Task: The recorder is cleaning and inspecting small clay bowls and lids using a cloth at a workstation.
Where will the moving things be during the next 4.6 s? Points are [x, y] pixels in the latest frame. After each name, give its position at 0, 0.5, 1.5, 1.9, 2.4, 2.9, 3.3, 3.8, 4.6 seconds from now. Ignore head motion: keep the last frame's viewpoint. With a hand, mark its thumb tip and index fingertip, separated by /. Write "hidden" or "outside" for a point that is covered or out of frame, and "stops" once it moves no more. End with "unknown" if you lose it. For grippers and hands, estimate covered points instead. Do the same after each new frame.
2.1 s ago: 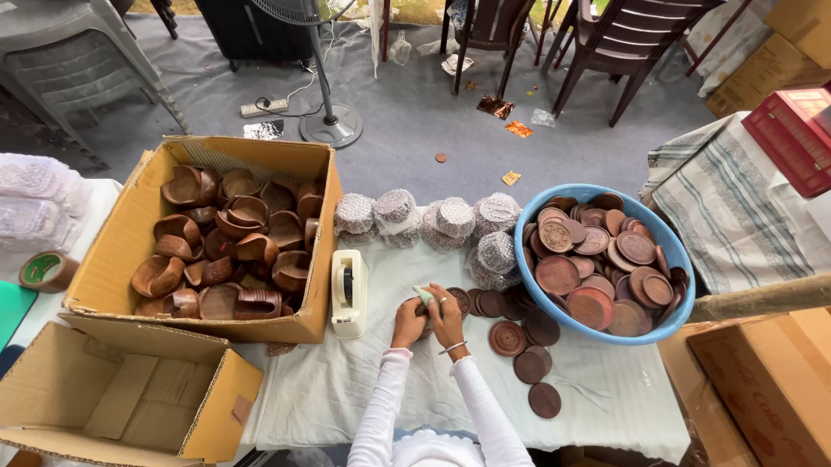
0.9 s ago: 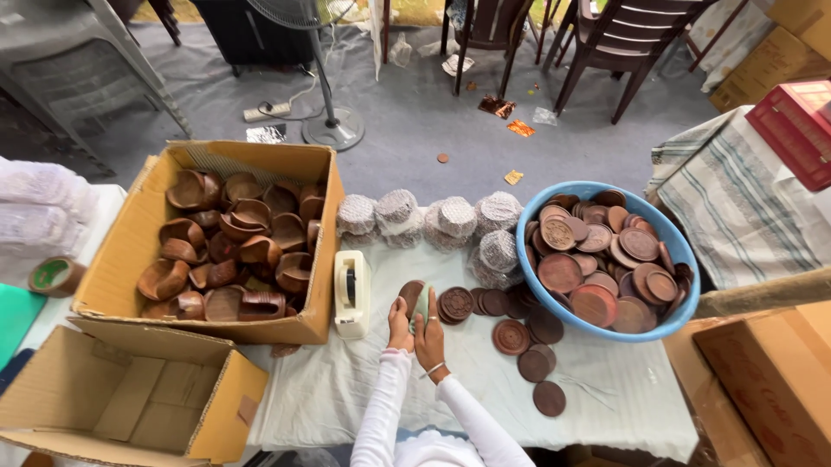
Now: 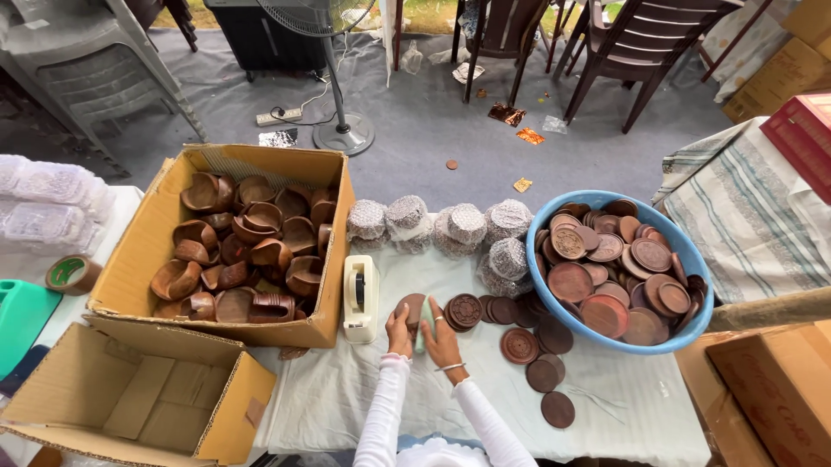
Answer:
light green cloth: [425, 324] [442, 320] [437, 313] [434, 316] [440, 322] [440, 322] [438, 323] [430, 318] [439, 324]
round brown carved lid: [412, 313] [431, 326] [428, 302] [421, 319] [430, 331] [427, 317] [429, 327] [421, 302] [427, 330]
left hand: [404, 302]/[406, 300] [433, 311]/[438, 307] [418, 295]/[420, 289] [409, 297]/[421, 301] [432, 316]/[434, 314] [428, 318]/[431, 309] [436, 329]/[437, 321] [413, 301]/[420, 296] [426, 319]/[434, 316]
right hand: [422, 319]/[433, 293] [445, 302]/[433, 298] [435, 307]/[447, 285] [434, 306]/[432, 292] [435, 307]/[431, 300] [445, 310]/[440, 297] [444, 305]/[438, 301] [432, 313]/[442, 292] [436, 313]/[434, 303]

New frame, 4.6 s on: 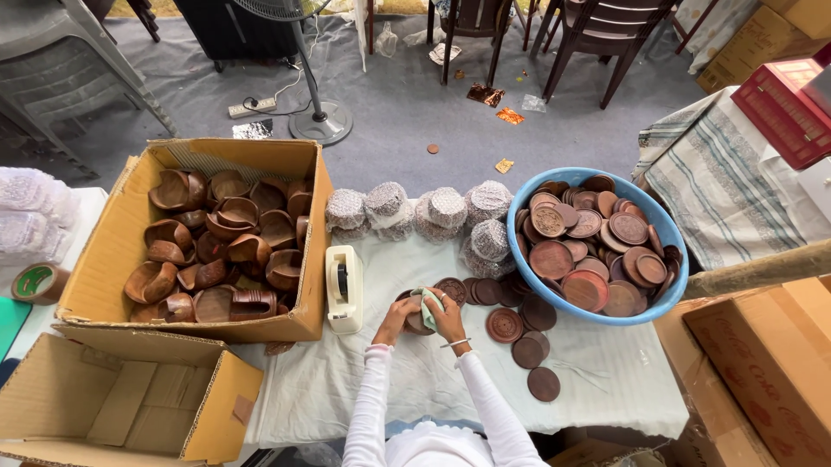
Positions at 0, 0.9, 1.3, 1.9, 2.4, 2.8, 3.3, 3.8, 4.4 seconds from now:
light green cloth: [430, 307] [422, 304] [429, 308] [424, 307] [422, 307] [417, 304] [417, 303] [417, 300] [414, 292]
round brown carved lid: [418, 314] [412, 298] [414, 308] [414, 314] [411, 316] [405, 294] stops
left hand: [417, 304]/[424, 300] [404, 292]/[407, 288] [416, 306]/[419, 303] [410, 299]/[419, 303] [410, 298]/[418, 299] [401, 292]/[401, 285] [400, 290]/[398, 287] [386, 291]/[399, 284] [390, 291]/[395, 285]
right hand: [426, 297]/[424, 287] [425, 297]/[429, 278] [431, 297]/[429, 284] [426, 301]/[421, 291] [422, 301]/[416, 287] [415, 302]/[424, 278] [416, 303]/[427, 279] [413, 304]/[419, 280] [402, 314]/[400, 289]

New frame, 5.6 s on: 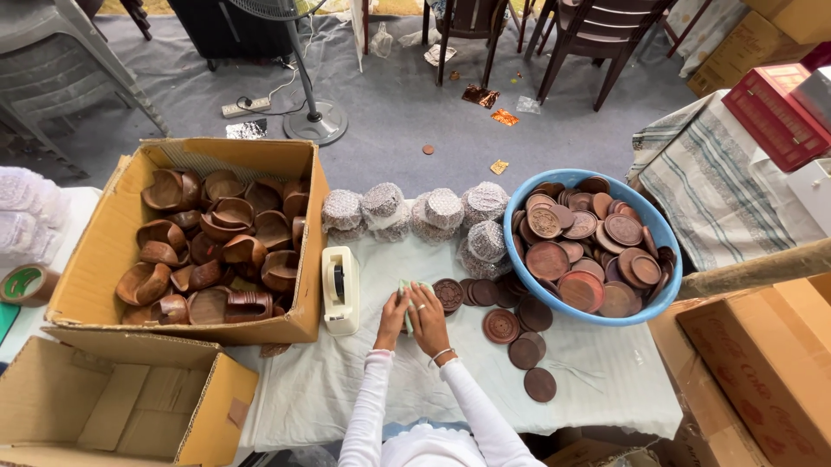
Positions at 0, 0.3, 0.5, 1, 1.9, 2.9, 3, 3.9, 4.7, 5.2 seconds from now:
light green cloth: [408, 296] [422, 291] [438, 289] [410, 298] [415, 300] [423, 298] [417, 296] [410, 289] [418, 295] [420, 287]
left hand: [405, 291]/[411, 289] [395, 289]/[406, 288] [390, 289]/[401, 287] [398, 292]/[401, 286] [398, 291]/[409, 289] [390, 292]/[398, 287] [391, 293]/[399, 289] [381, 294]/[402, 283] [379, 294]/[402, 282] [398, 296]/[408, 287]
right hand: [409, 305]/[408, 285] [431, 290]/[427, 280] [445, 283]/[447, 269] [416, 307]/[409, 294] [413, 302]/[412, 289] [421, 302]/[424, 285] [415, 312]/[414, 293] [410, 298]/[410, 274] [420, 297]/[422, 275] [404, 307]/[400, 286]

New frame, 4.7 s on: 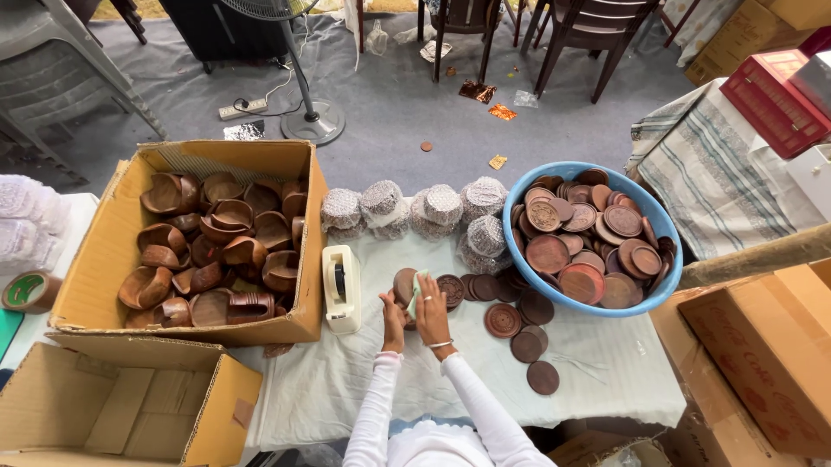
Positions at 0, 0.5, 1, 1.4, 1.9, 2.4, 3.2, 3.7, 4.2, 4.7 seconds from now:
light green cloth: [417, 293] [418, 285] [425, 303] [420, 304] [433, 305] [398, 300] [401, 305] [398, 309] [406, 303] [397, 316]
round brown carved lid: [408, 287] [409, 298] [412, 294] [416, 312] [408, 293] [397, 303] [399, 299] [406, 304] [407, 302] [396, 310]
left hand: [377, 294]/[400, 281] [396, 295]/[407, 286] [394, 293]/[401, 282] [410, 299]/[411, 291] [402, 294]/[394, 282] [372, 294]/[400, 281] [377, 288]/[402, 280] [387, 291]/[410, 282] [386, 287]/[412, 280] [379, 301]/[401, 289]
right hand: [418, 295]/[419, 273] [403, 306]/[398, 285] [425, 300]/[436, 281] [419, 305]/[410, 288] [424, 302]/[430, 283] [401, 315]/[398, 296] [393, 328]/[389, 305] [399, 330]/[394, 305] [409, 317]/[405, 294] [405, 329]/[395, 309]

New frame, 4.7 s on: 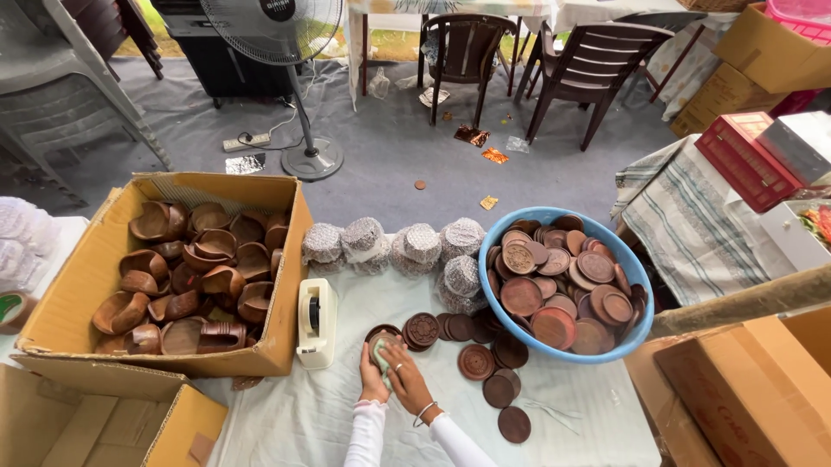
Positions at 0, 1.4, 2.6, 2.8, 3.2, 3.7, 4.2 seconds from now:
light green cloth: [382, 357] [393, 347] [415, 342] [418, 340] [420, 338] [419, 333] [426, 341]
round brown carved lid: [382, 350] [396, 346] [403, 341] [405, 345] [403, 344] stops
left hand: [365, 341]/[387, 329] [383, 335]/[403, 327] [381, 331]/[406, 323] [390, 330]/[407, 328] [387, 330]/[404, 327] [407, 337]/[411, 329] [388, 331]/[395, 327]
right hand: [389, 370]/[380, 349] [399, 351]/[389, 334] [414, 346]/[413, 328] [403, 361]/[397, 342] [401, 357]/[396, 336] [407, 346]/[406, 325] [422, 347]/[430, 326]

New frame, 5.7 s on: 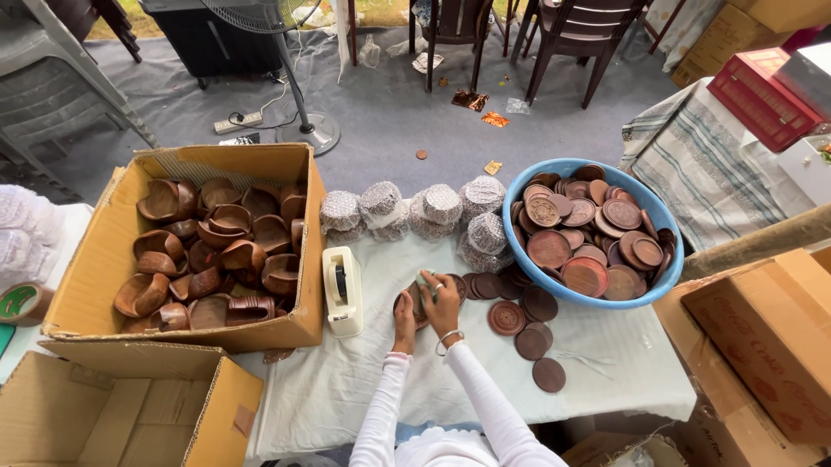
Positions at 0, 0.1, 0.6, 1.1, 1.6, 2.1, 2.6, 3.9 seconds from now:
right hand: [421, 286]/[423, 268] [422, 284]/[422, 266] [421, 285]/[422, 270] [417, 287]/[417, 275] [429, 290]/[428, 279] [427, 297]/[416, 288] [429, 299]/[428, 289] [431, 297]/[429, 285]

